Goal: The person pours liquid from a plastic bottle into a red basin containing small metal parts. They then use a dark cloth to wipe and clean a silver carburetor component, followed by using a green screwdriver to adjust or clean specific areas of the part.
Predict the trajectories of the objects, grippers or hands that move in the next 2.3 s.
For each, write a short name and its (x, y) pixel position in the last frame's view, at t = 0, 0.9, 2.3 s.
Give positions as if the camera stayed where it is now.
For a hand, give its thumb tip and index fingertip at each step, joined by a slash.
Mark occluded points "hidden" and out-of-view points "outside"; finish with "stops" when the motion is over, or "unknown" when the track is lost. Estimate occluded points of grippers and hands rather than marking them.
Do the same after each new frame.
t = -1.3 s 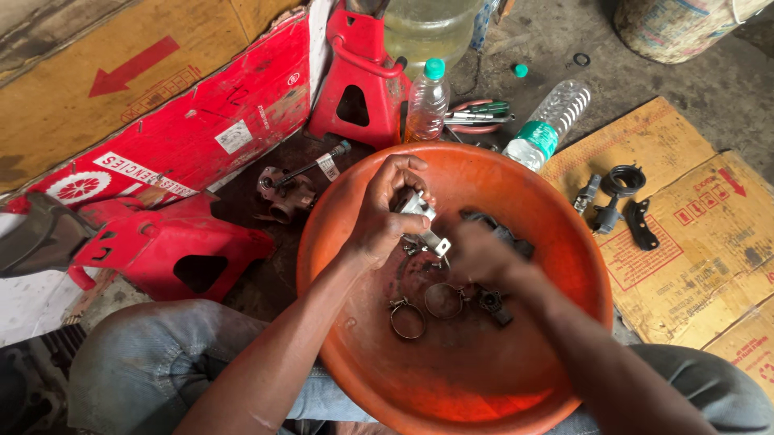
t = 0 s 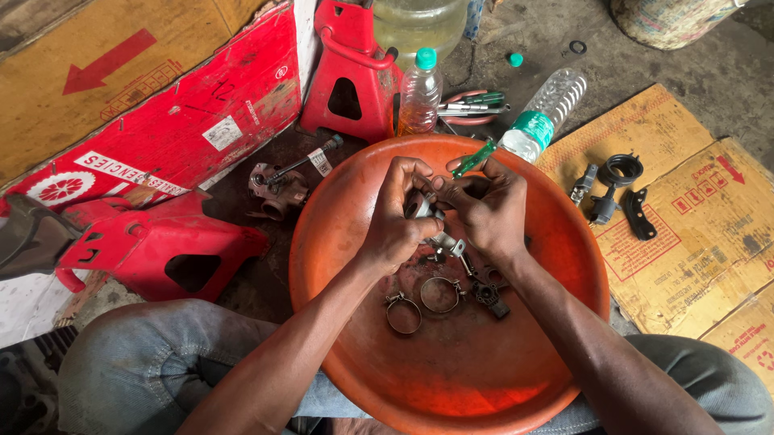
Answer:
silver carburetor component: (431, 226) (426, 222) (406, 230)
green-handled screwdriver: (467, 166) (477, 170) (465, 209)
left hand: (438, 229)/(429, 177) (429, 224)/(418, 166) (386, 225)/(402, 179)
right hand: (436, 182)/(451, 169) (446, 184)/(458, 179) (433, 218)/(436, 215)

